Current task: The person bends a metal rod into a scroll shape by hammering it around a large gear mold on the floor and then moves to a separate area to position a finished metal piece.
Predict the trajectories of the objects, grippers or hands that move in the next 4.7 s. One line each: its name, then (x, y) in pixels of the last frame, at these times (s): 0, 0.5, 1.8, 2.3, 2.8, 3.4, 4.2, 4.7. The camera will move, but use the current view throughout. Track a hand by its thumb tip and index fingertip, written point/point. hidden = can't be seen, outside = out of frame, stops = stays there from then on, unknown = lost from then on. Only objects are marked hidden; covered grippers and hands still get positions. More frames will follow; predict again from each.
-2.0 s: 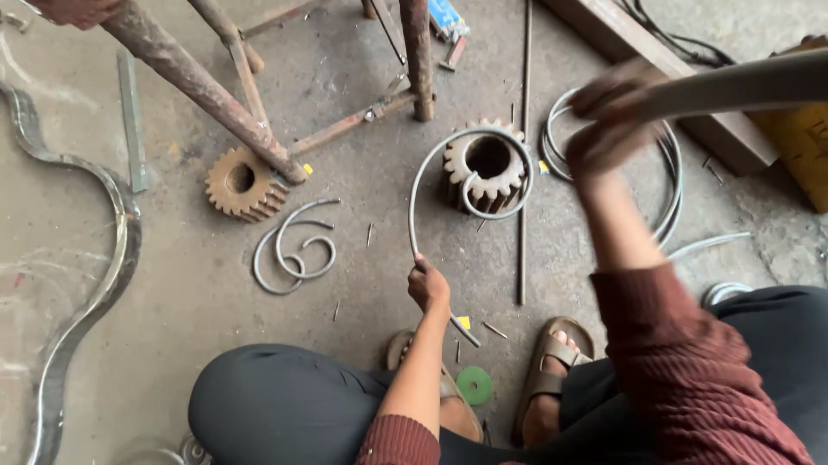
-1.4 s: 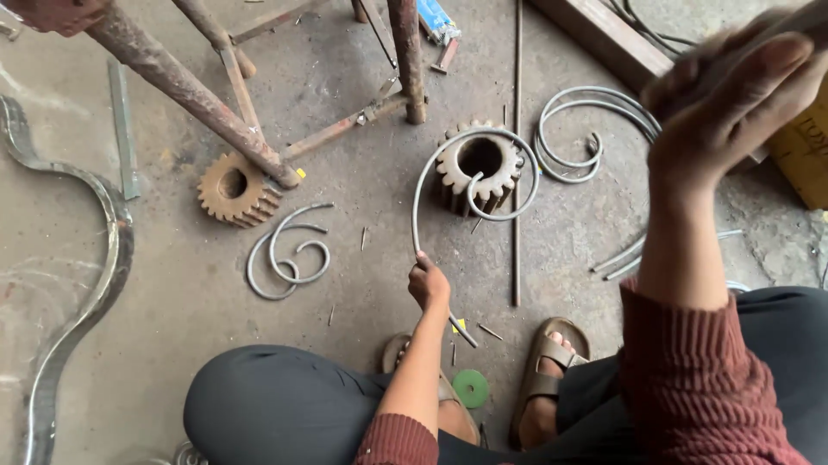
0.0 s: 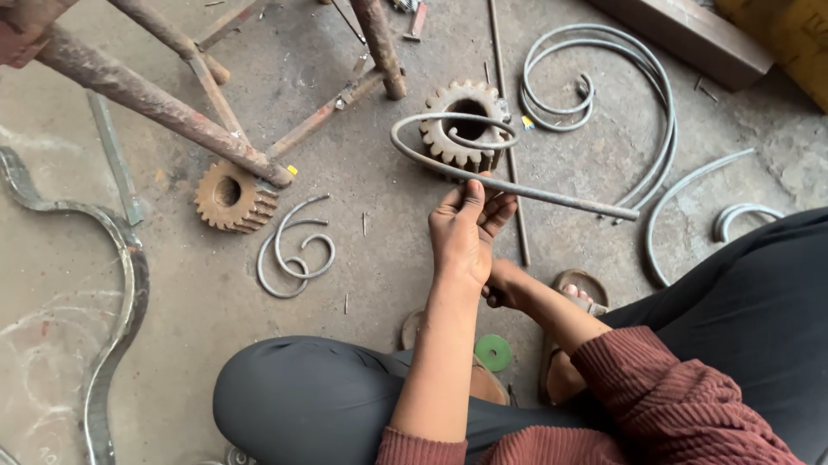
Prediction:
curled metal rod: (404, 123) (406, 122) (410, 121) (390, 105) (384, 109) (398, 107) (416, 128) (408, 122)
metal-handled hammer: (506, 211) (488, 215) hidden (543, 121) (498, 131) (509, 105) (522, 46) (538, 89)
left hand: (476, 180)/(489, 177) (474, 179)/(482, 177) (449, 199)/(465, 204) (393, 218)/(414, 233) (398, 222)/(418, 235) (398, 230)/(417, 237) (408, 231)/(431, 245) (407, 222)/(429, 238)
right hand: (473, 267)/(478, 277) (475, 275)/(482, 281) (476, 262)/(481, 277) (551, 178)/(556, 189) (521, 177)/(536, 179) (518, 162)/(532, 168) (530, 127)/(542, 131) (536, 141)/(545, 157)

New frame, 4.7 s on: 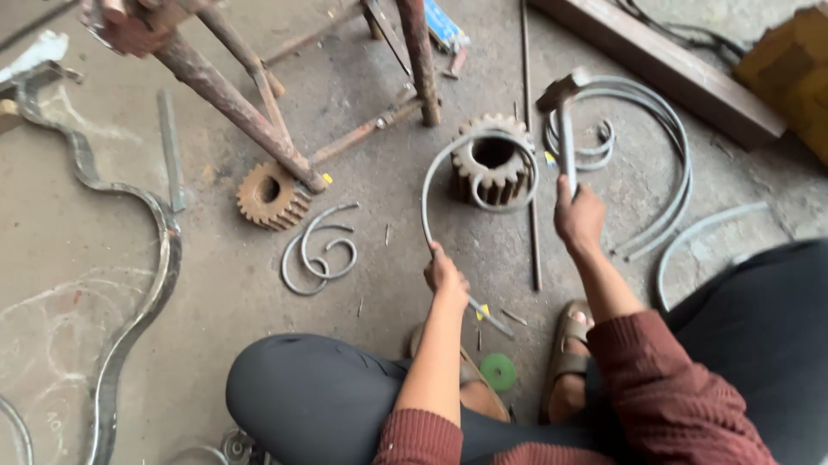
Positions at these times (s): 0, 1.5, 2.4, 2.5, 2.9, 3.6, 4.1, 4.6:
curled metal rod: (442, 152) (439, 163) (499, 195) (530, 200) (567, 234) (522, 270) (536, 225) (526, 212)
metal-handled hammer: (565, 132) (507, 248) (541, 268) (541, 268) (541, 268) (541, 268) (541, 268) (500, 258)
left hand: (432, 243)/(451, 260) (430, 208)/(450, 192) (505, 205)/(492, 185) (483, 200)/(480, 185) (451, 215)/(454, 224) (421, 244)/(432, 268) (435, 238)/(457, 254) (431, 243)/(448, 248)
right hand: (560, 180)/(567, 195) (502, 293)/(521, 306) (532, 205)/(512, 198) (595, 188)/(558, 189) (585, 160)/(587, 197) (514, 187)/(518, 181) (521, 261)/(528, 257) (524, 289)/(530, 284)

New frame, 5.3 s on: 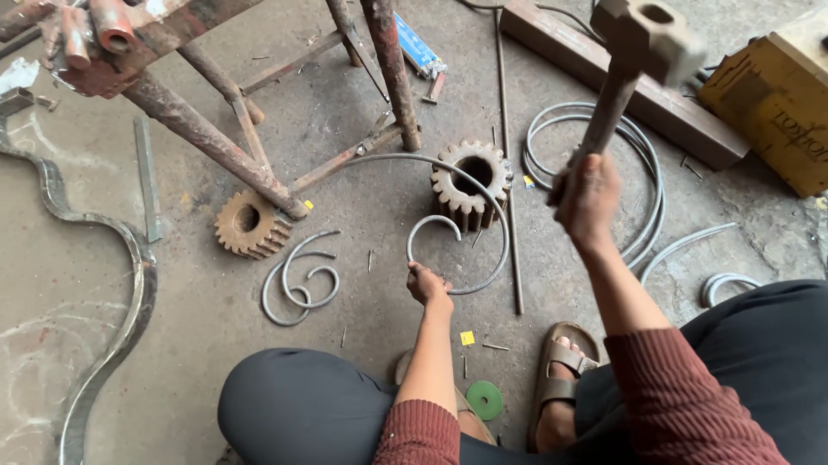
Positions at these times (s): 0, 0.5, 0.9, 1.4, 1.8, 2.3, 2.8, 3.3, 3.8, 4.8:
curled metal rod: (505, 232) (507, 238) (512, 247) (512, 249) (511, 247) (516, 273) (519, 281) (520, 301) (517, 303) (512, 240)
metal-handled hammer: (615, 97) (486, 169) (501, 174) (526, 101) (526, 154) (523, 159) (564, 132) (543, 157) (530, 161) (567, 276)
left hand: (408, 262)/(428, 271) (412, 265)/(424, 268) (414, 272)/(428, 275) (410, 264)/(425, 273) (405, 257)/(420, 266) (410, 264)/(422, 277) (409, 266)/(417, 278) (409, 275)/(413, 288) (406, 281)/(407, 294) (426, 216)/(418, 215)
right hand: (585, 166)/(564, 174) (505, 199)/(516, 213) (506, 206)/(517, 218) (516, 169)/(515, 192) (517, 188)/(526, 206) (517, 192)/(528, 202) (529, 173)/(532, 186) (511, 186)/(516, 195) (508, 176)/(511, 187) (554, 268)/(566, 260)

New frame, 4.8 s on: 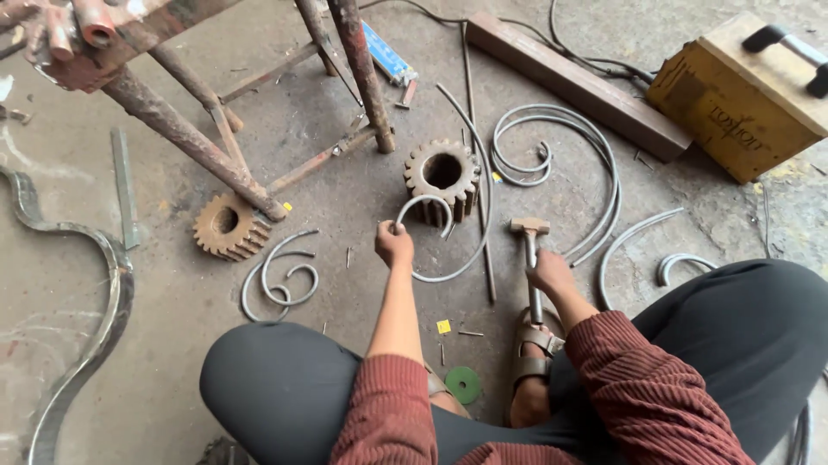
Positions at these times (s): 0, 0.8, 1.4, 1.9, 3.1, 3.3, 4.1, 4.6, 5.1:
curled metal rod: (484, 240) (527, 304) stops
metal-handled hammer: (530, 256) (544, 271) stops
left hand: (404, 222)/(396, 222) (759, 370)/(738, 380) (815, 363)/(789, 331) (701, 433)/(662, 366) (610, 354)/(584, 344) (526, 300)/(508, 301) (502, 363)/(490, 350) (497, 368)/(487, 357) (510, 338)/(503, 328)
right hand: (525, 268)/(535, 260) (606, 83)/(610, 78) (559, 105)/(560, 101) (606, 118)/(604, 130) (554, 108)/(561, 99) (695, 54)/(702, 38) (426, 42)/(441, 15) (529, 73)/(542, 39) (798, 54)/(791, 5)

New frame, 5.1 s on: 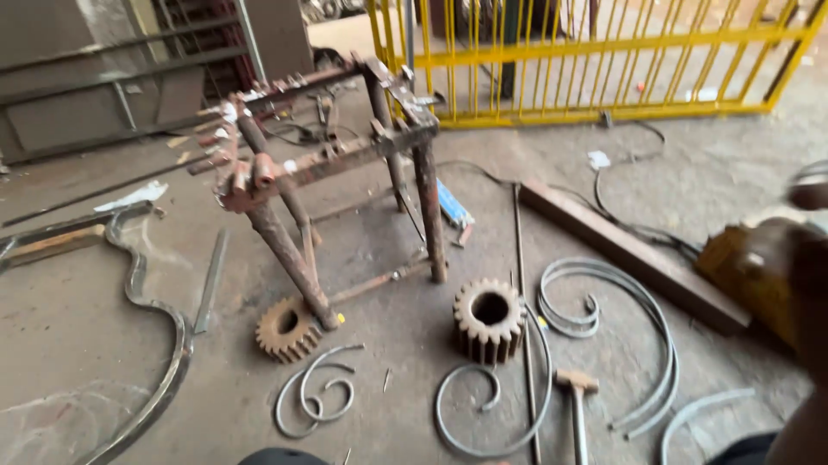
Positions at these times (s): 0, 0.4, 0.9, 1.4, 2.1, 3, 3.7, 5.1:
curled metal rod: (533, 431) (533, 431) (500, 363) (505, 349) (497, 324) (478, 307) (485, 371) (500, 354)
metal-handled hammer: (578, 413) (578, 413) (578, 413) (578, 413) (578, 413) (578, 413) (556, 362) (522, 284)
left hand: (529, 453)/(522, 441) (472, 345)/(467, 340) (439, 380)/(420, 383) (495, 357)/(497, 359) (525, 336)/(517, 331) (496, 306)/(502, 305) (384, 366)/(398, 379) (400, 340)/(408, 359)
right hand: (734, 211)/(730, 176) (591, 293)/(586, 297) (522, 362)/(541, 350) (525, 355)/(546, 355) (506, 332)/(499, 336) (498, 336)/(492, 331) (558, 396)/(569, 400) (530, 314)/(541, 329)

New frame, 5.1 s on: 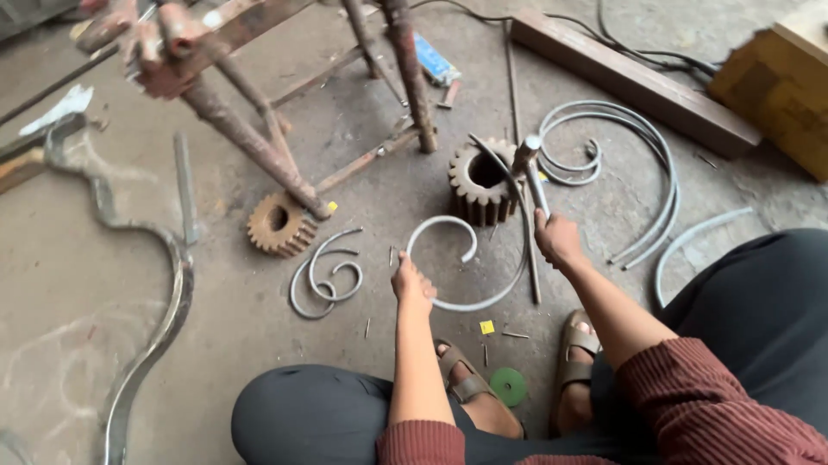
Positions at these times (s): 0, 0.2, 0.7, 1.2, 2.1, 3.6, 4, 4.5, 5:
curled metal rod: (517, 274) (499, 255) (503, 230) (497, 228) stops
metal-handled hammer: (533, 181) (525, 182) (543, 230) (547, 239) (546, 249) stops
left hand: (400, 251)/(412, 270) (434, 214)/(439, 210) (503, 222)/(506, 200) (503, 232)/(498, 204) (510, 244)/(501, 213) (508, 245)/(462, 172) (500, 231)/(465, 176) stops
right hand: (537, 208)/(549, 221) (536, 213)/(547, 232) (546, 247)/(555, 270) (549, 257)/(553, 280) (551, 269)/(562, 261) (545, 274)/(556, 264) stops

